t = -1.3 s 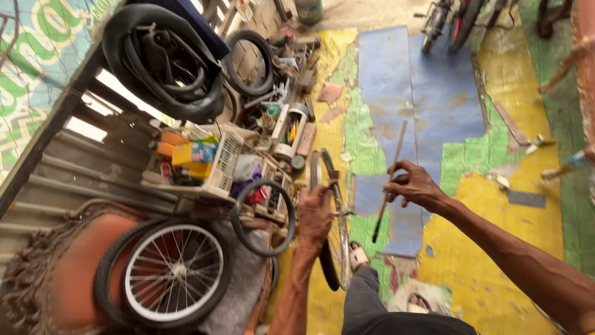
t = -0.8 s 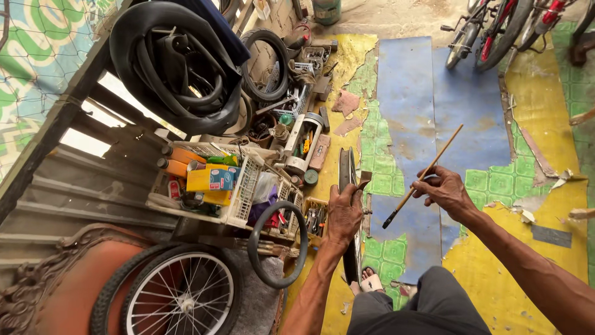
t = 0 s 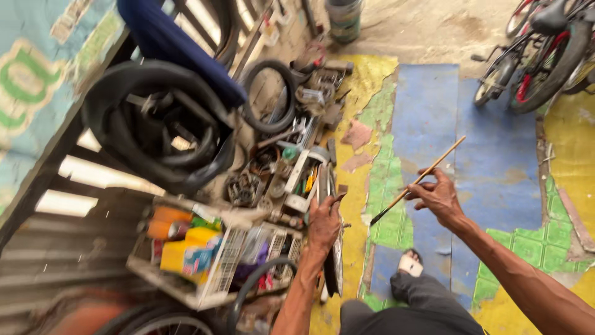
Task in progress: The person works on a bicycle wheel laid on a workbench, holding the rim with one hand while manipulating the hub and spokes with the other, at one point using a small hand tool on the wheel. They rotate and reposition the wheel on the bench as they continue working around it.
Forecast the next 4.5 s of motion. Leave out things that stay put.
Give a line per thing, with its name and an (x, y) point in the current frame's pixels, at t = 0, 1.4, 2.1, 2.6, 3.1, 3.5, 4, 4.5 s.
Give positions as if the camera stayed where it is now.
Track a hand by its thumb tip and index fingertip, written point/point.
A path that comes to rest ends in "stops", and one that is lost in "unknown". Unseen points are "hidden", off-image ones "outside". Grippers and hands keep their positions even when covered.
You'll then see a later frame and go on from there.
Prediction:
bare metal spoked bicycle wheel: (330, 233) (313, 101) (326, 131) (332, 141) (337, 150) (328, 117) (310, 68) (328, 107)
thin long-handled paintbrush: (417, 181) (364, 87) (342, 96) (340, 105) (334, 109) stops
small brown piece of sandpaper: (340, 193) (319, 90) (332, 135) (331, 129) (331, 122) (330, 117) (317, 75) (325, 106)
left hand: (336, 204)/(338, 200) (317, 95)/(316, 96) (331, 137)/(329, 137) unknown
right hand: (411, 187)/(419, 176) (361, 79)/(362, 82) (334, 93)/(333, 92) (331, 103)/(333, 101) (335, 108)/(338, 104) (364, 94)/(366, 96) (329, 75)/(323, 82) (331, 109)/(330, 115)

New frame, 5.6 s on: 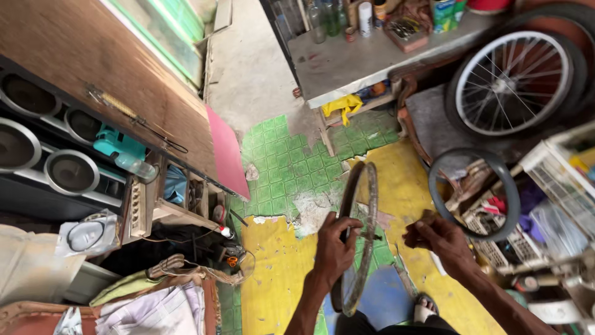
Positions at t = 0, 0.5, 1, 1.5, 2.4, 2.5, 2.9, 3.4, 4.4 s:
bare metal spoked bicycle wheel: (355, 238) (295, 163) (262, 114) (269, 69) (303, 30) (302, 27) (304, 29) (309, 34) (306, 27)
small brown piece of sandpaper: (412, 233) (352, 166) (316, 128) (308, 84) (338, 37) (341, 42) (346, 48) (345, 45) (334, 41)
left hand: (357, 228)/(359, 224) (292, 161)/(294, 156) (263, 114)/(265, 109) (268, 69)/(267, 50) (306, 25)/(318, 17) (306, 23)/(317, 14) (315, 24)/(327, 10) (329, 18)/(339, 14) (325, 9)/(336, 8)
right hand: (422, 224)/(417, 229) (351, 166)/(353, 169) (316, 131)/(319, 131) (308, 88)/(310, 91) (344, 38)/(342, 34) (346, 42)/(345, 40) (352, 48)/(350, 44) (348, 43)/(349, 43) (334, 40)/(334, 44)

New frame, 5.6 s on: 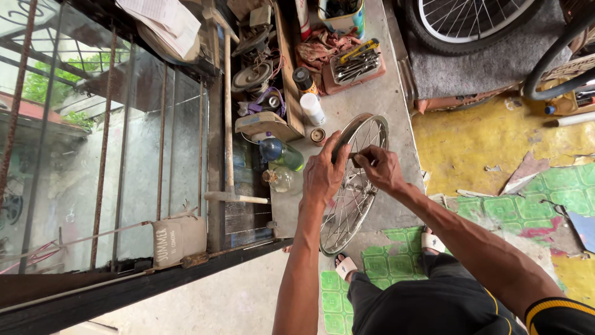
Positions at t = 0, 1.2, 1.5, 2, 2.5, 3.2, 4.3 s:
small brown piece of sandpaper: (357, 159) (363, 160) (364, 147) (370, 158) (363, 163) (359, 169) (362, 148)
left hand: (347, 145)/(340, 132) (354, 149)/(346, 133) (357, 150)/(347, 133) (364, 143)/(352, 128) (358, 147)/(347, 131) (350, 151)/(340, 136) (353, 154)/(343, 137)

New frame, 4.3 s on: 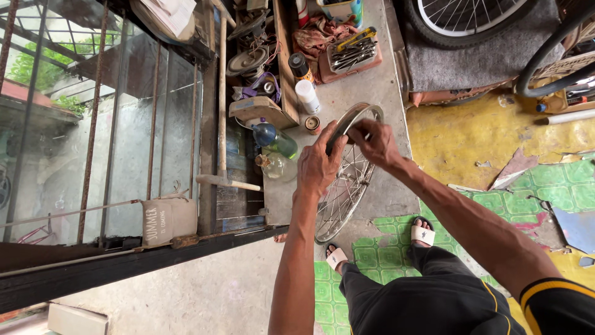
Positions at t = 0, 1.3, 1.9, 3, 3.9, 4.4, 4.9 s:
small brown piece of sandpaper: (354, 135) (365, 125) (358, 152) (360, 129) (359, 125) (359, 135) (355, 145)
left hand: (344, 137)/(335, 121) (357, 128)/(345, 115) (354, 128)/(343, 113) (350, 125)/(340, 112) stops
right hand: (353, 133)/(353, 135) (366, 125)/(363, 129) (360, 145)/(361, 152) (360, 130)/(359, 133) (359, 125)/(357, 129) (360, 129)/(361, 135) (356, 138)/(356, 142)

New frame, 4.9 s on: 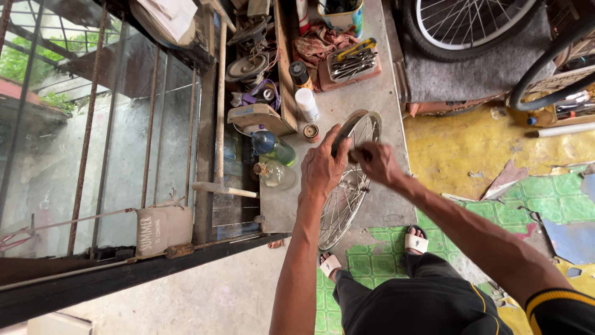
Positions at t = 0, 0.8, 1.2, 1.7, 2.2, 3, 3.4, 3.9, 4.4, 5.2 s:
small brown piece of sandpaper: (354, 155) (362, 166) (359, 172) (356, 172) (356, 173) (359, 175) (362, 170) (362, 171) (367, 170) (369, 180)
right hand: (355, 149)/(355, 152) (363, 164)/(362, 164) (360, 169)/(359, 168) (357, 170)/(357, 168) (357, 169)/(357, 167) (363, 170)/(358, 166) (362, 167)/(361, 165) (364, 166)/(364, 166) (369, 169)/(366, 167) (370, 174)/(367, 172)

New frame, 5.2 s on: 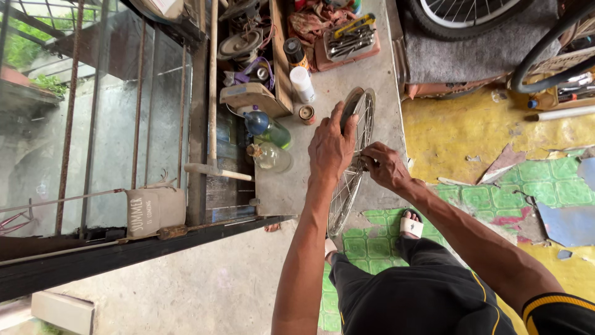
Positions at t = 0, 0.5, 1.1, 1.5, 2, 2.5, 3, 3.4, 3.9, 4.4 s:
bare metal spoked bicycle wheel: (351, 164) (351, 163) (351, 163) (353, 163) (350, 165) (351, 166) (350, 166) (347, 167) (339, 148) (343, 143)
small brown piece of sandpaper: (364, 161) (364, 159) (373, 156) (367, 165) (363, 161) (370, 133) (360, 135) (354, 137) (329, 153) (354, 117)
left hand: (354, 118)/(340, 104) (354, 115)/(340, 101) (355, 115)/(340, 101) (359, 116)/(343, 101) (353, 120)/(339, 105) (355, 122)/(341, 106) (354, 123)/(340, 107) (347, 128)/(332, 111) (322, 122)/(316, 124) (328, 109)/(324, 117)
right hand: (365, 155)/(362, 153) (366, 157)/(362, 155) (374, 153)/(371, 152) (367, 164)/(364, 158) (369, 159)/(364, 155) (376, 134)/(369, 130) (362, 130)/(357, 132) (356, 140)/(353, 142) (336, 150)/(333, 150) (362, 121)/(358, 117)

